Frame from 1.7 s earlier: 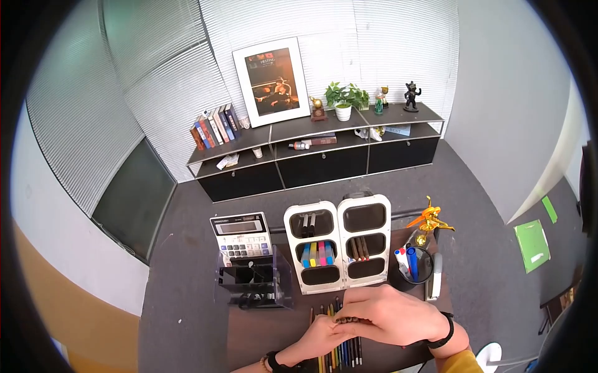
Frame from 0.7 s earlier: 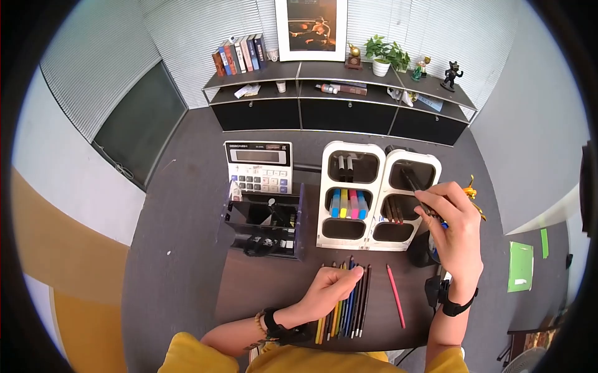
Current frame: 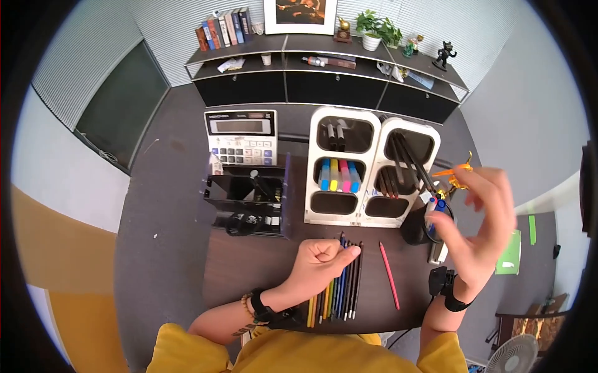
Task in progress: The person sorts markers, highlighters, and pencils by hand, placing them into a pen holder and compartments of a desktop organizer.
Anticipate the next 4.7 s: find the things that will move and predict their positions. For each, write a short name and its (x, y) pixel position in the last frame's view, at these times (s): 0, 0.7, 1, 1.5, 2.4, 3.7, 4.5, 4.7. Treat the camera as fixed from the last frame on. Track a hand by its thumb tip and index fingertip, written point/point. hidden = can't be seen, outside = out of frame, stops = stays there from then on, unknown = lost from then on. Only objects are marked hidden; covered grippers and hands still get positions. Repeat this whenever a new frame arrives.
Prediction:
right hand: (431, 212)/(460, 180) (441, 206)/(451, 186) (423, 193)/(427, 161) (407, 184)/(404, 160) (420, 187)/(421, 173) (402, 186)/(401, 160) (416, 181)/(418, 171) (417, 177)/(417, 167)

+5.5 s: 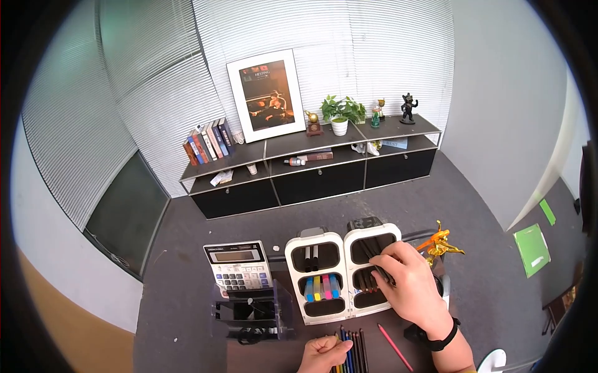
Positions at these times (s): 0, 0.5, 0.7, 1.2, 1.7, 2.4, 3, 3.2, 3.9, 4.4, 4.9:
left hand: (345, 340)/(320, 352) (349, 340)/(323, 352) (348, 340)/(323, 352) (347, 341)/(322, 352) (346, 340)/(321, 351) (346, 341)/(325, 357) (337, 361)/(320, 370) outside outside outside outside
right hand: (379, 276)/(377, 264) (374, 278)/(376, 266) (371, 278)/(372, 264) (367, 277)/(367, 265) (372, 278)/(369, 260) (412, 299)/(448, 319) (410, 350)/(433, 371) outside outside outside/(363, 369) outside/(367, 368)

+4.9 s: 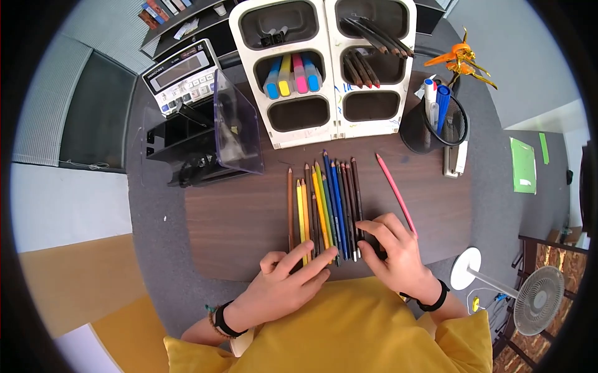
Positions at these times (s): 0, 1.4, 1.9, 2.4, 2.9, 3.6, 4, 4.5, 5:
dark brown pencil: (316, 233) (385, 228) (372, 216) (369, 211) stops
left hand: (313, 283)/(321, 276) (354, 299)/(367, 284) (344, 278)/(343, 229) (349, 275)/(332, 218) (314, 284)/(304, 221) (323, 271)/(325, 222) (330, 273)/(329, 224) (344, 267)/(342, 221) (347, 266)/(342, 214)
right hand: (365, 244)/(362, 226) (378, 242)/(372, 227) (370, 225)/(374, 198) (368, 219)/(365, 203) stops

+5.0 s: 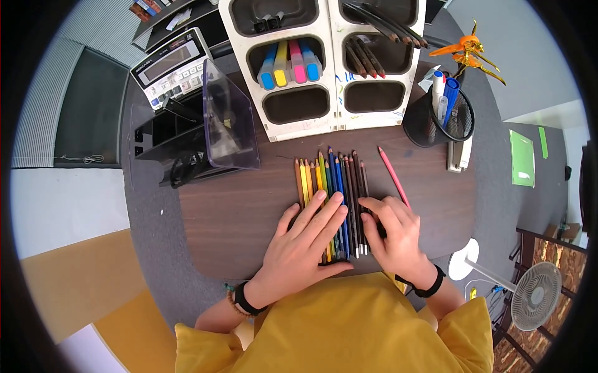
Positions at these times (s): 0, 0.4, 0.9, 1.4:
left hand: (348, 264)/(343, 211) (348, 263)/(345, 217) (350, 261)/(350, 219) (351, 262)/(349, 222)

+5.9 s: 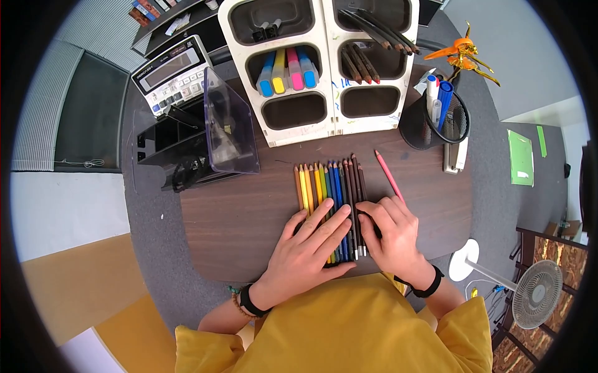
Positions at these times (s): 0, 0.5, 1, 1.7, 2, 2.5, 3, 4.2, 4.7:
pink pencil: (396, 189) (396, 189) (396, 189) (396, 189) (396, 189) (395, 190) (376, 215) (291, 219) (293, 215)
left hand: (349, 263)/(346, 225) (349, 263)/(349, 224) (346, 263)/(347, 225) (344, 262)/(342, 224) (345, 263)/(342, 225) (345, 266)/(341, 227) (288, 258)/(283, 254) (301, 270)/(289, 235) (301, 276)/(291, 228)

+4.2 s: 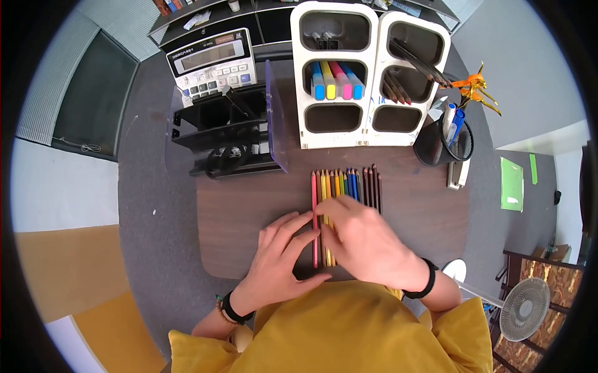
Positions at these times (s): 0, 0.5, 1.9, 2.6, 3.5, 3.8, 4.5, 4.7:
bunch of dark brown pencils: (373, 203) (373, 203) (373, 203) (377, 211) (388, 209) stops
left hand: (321, 269)/(316, 232) (319, 274)/(317, 226) (331, 270)/(327, 224) (355, 274)/(363, 245) (354, 269)/(362, 247) stops
right hand: (330, 231)/(328, 219) (396, 218)/(394, 209) (392, 216)/(391, 211) (375, 223)/(392, 198) (392, 225)/(401, 205) (390, 225)/(399, 213) stops

